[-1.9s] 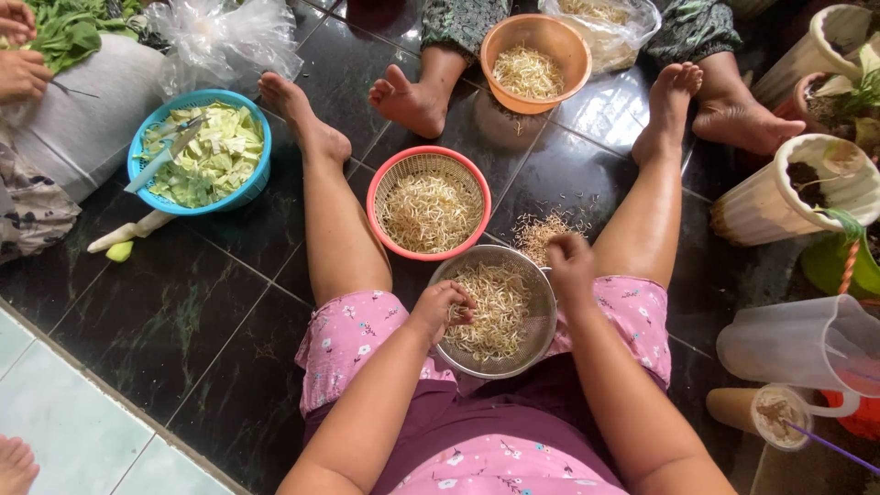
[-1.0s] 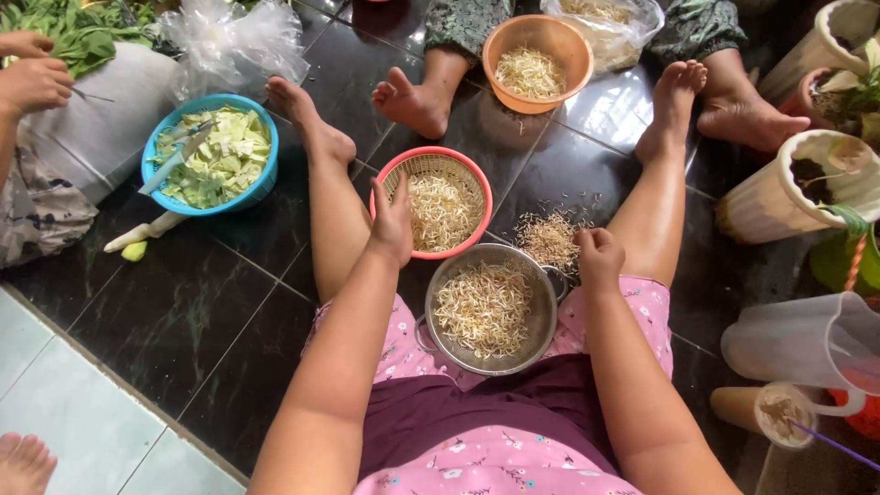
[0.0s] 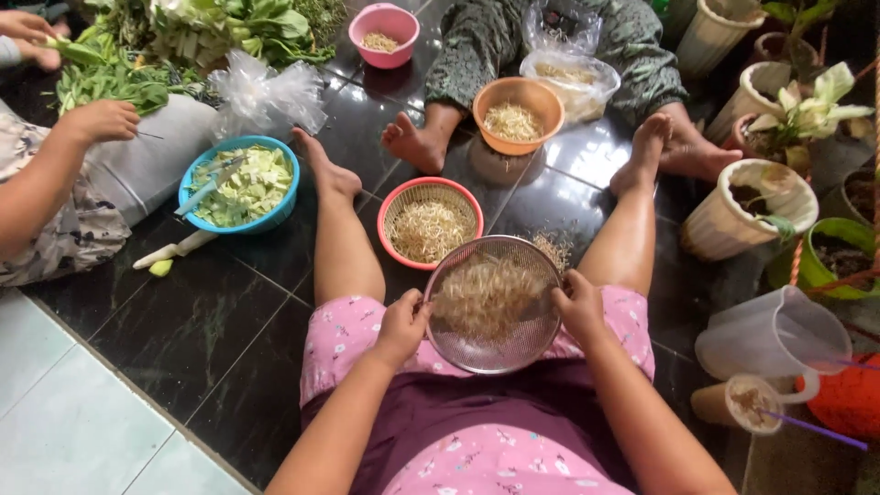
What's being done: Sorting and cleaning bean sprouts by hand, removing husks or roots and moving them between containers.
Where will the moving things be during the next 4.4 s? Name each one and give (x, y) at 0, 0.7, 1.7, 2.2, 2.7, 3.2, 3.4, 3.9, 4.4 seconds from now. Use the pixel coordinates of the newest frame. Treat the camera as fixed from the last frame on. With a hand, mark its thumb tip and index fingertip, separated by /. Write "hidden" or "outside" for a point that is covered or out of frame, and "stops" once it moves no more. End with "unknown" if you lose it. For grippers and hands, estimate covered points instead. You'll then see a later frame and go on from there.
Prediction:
left hand: (431, 309)/(426, 309) (435, 292)/(436, 286) (425, 305)/(402, 297) (440, 311)/(411, 293) (438, 312)/(424, 290) (479, 339)/(477, 323) (478, 332)/(476, 327) (478, 333)/(473, 332) (474, 336)/(470, 335)
right hand: (550, 293)/(552, 286) (540, 294)/(545, 282) (522, 294)/(533, 287) (514, 339)/(516, 327) (509, 335)/(509, 329) (487, 329)/(487, 326) (484, 327)/(485, 323) (479, 331)/(479, 327) (478, 331)/(482, 333)

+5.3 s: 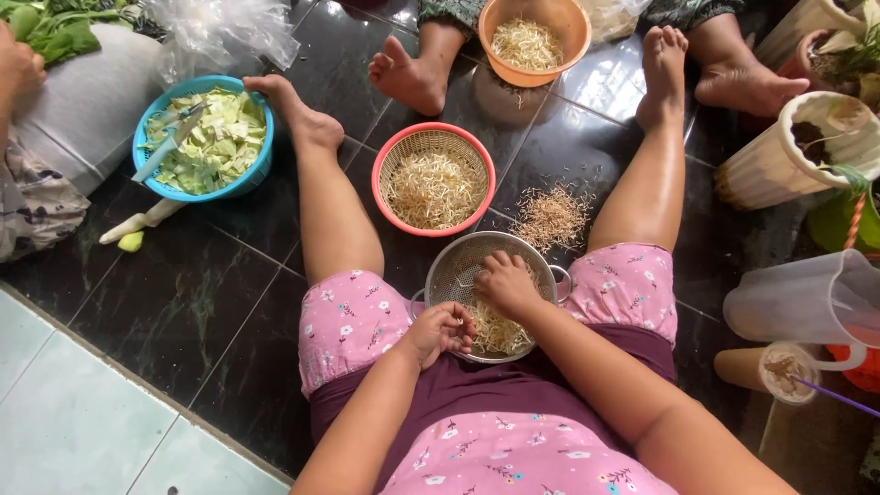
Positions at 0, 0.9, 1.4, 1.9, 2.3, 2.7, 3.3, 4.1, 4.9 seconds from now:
small handful of bean sprouts: (459, 327) (471, 309) (473, 299) (470, 301) (461, 317) (466, 311) stops
left hand: (457, 319)/(468, 319) (475, 312)/(476, 305) (483, 314)/(474, 297) (472, 313)/(470, 308) (464, 305)/(462, 303) (465, 314)/(470, 302) (470, 308)/(467, 300) (475, 318)/(471, 311) (465, 312)/(465, 310)
right hand: (479, 290)/(481, 282) (495, 288)/(493, 280) (480, 299)/(478, 285) (477, 305)/(473, 287) (544, 245)/(547, 225) (495, 280)/(492, 274) (477, 314)/(477, 308) stops

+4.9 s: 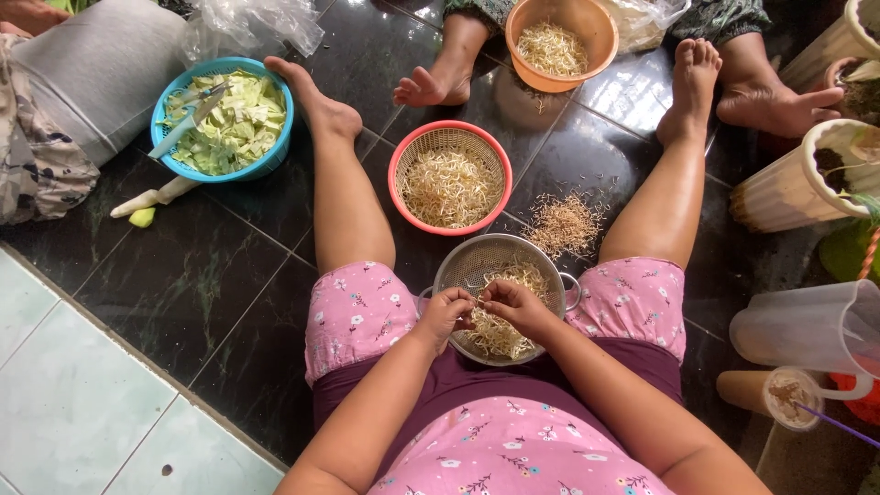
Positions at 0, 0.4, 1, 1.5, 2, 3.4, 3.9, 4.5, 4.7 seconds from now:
right hand: (483, 307)/(482, 302) (485, 317)/(483, 304) (482, 308)/(481, 299) (483, 308)/(486, 305) (484, 307)/(486, 303) (484, 308)/(486, 307) (506, 290)/(504, 280) (498, 309)/(496, 304) (497, 312)/(493, 307)

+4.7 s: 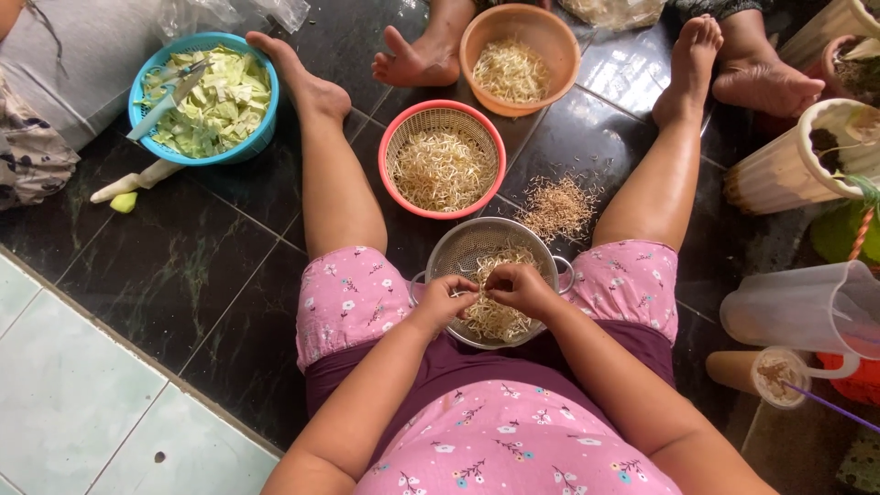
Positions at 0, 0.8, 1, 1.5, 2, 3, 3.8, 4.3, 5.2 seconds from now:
small handful of bean sprouts: (481, 290) (463, 295) (460, 296) (463, 292) stops
left hand: (478, 299)/(477, 287) (469, 290)/(470, 288) (463, 279)/(464, 283) (464, 287)/(464, 281) stops
right hand: (491, 296)/(487, 291) (500, 276)/(498, 270) (497, 285)/(492, 281) (485, 290)/(486, 286) (495, 279)/(493, 276) (531, 273)/(530, 268) (504, 281)/(503, 275) (510, 277)/(514, 270) (501, 289)/(501, 280)

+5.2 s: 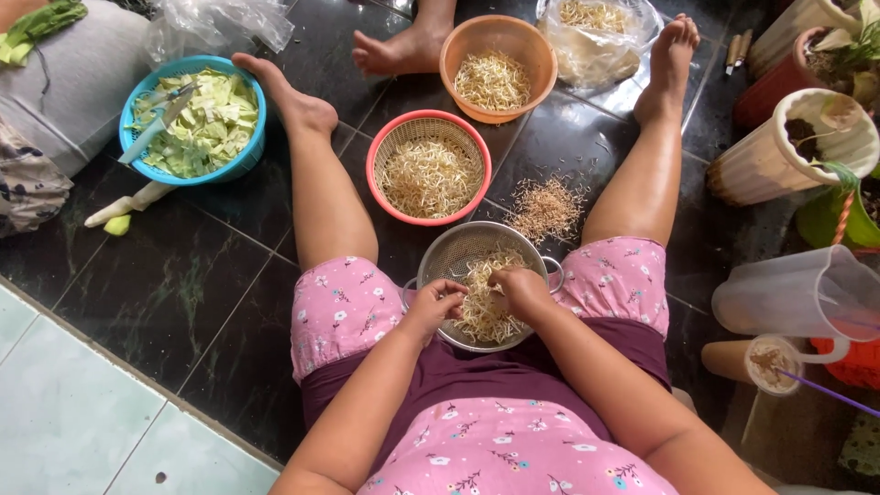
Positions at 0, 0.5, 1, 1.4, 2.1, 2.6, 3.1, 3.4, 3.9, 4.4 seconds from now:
left hand: (461, 294)/(464, 287) (462, 294)/(465, 287) (470, 298)/(468, 291) (467, 296)/(463, 293) (467, 299)/(464, 298) (466, 297)/(464, 301) (444, 292)/(446, 292) (448, 302)/(450, 296) (463, 298)/(465, 288) (468, 307)/(465, 301)
right hand: (493, 295)/(493, 286) (491, 296)/(493, 291) (475, 300)/(475, 298) (472, 305)/(472, 296) (469, 303)/(466, 298) (469, 298)/(471, 299) (502, 272)/(500, 268) (493, 285)/(496, 280) (479, 308)/(480, 300) (477, 306)/(476, 302)

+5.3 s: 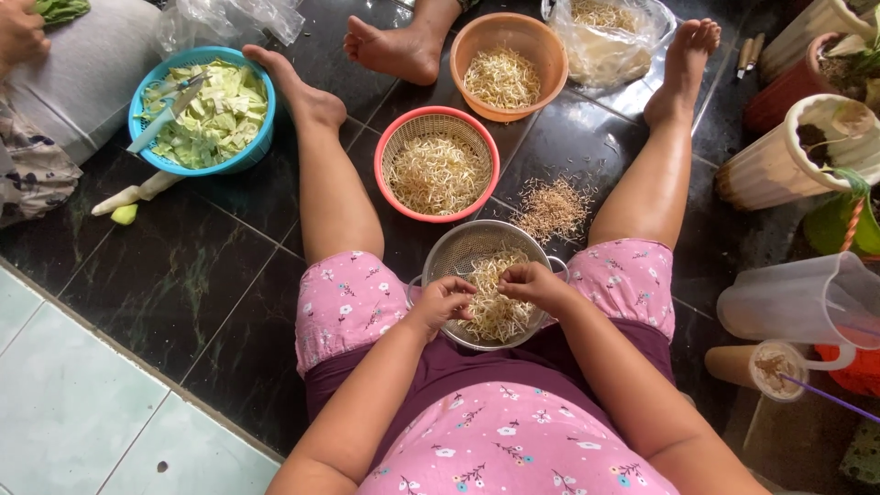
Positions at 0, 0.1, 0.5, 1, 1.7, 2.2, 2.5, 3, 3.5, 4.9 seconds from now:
small handful of bean sprouts: (470, 293) (472, 296) (474, 294) (481, 295) (471, 295) (456, 297) (452, 299) (478, 290) (472, 292) (454, 294)
left hand: (469, 300)/(474, 292) (474, 303)/(479, 293) (475, 301)/(479, 289) (480, 307)/(481, 291) (475, 308)/(472, 299) (452, 282)/(460, 286) (450, 279)/(459, 286) (471, 295)/(472, 288) (473, 293)/(469, 288) (455, 284)/(457, 284)
right hand: (497, 292)/(500, 293) (495, 292)/(497, 291) (493, 289)/(498, 289) (486, 288)/(492, 293) (477, 299)/(477, 297) (504, 285)/(494, 281) (484, 291)/(486, 291) (489, 288)/(491, 287) (474, 304)/(476, 298) (491, 309)/(494, 305)

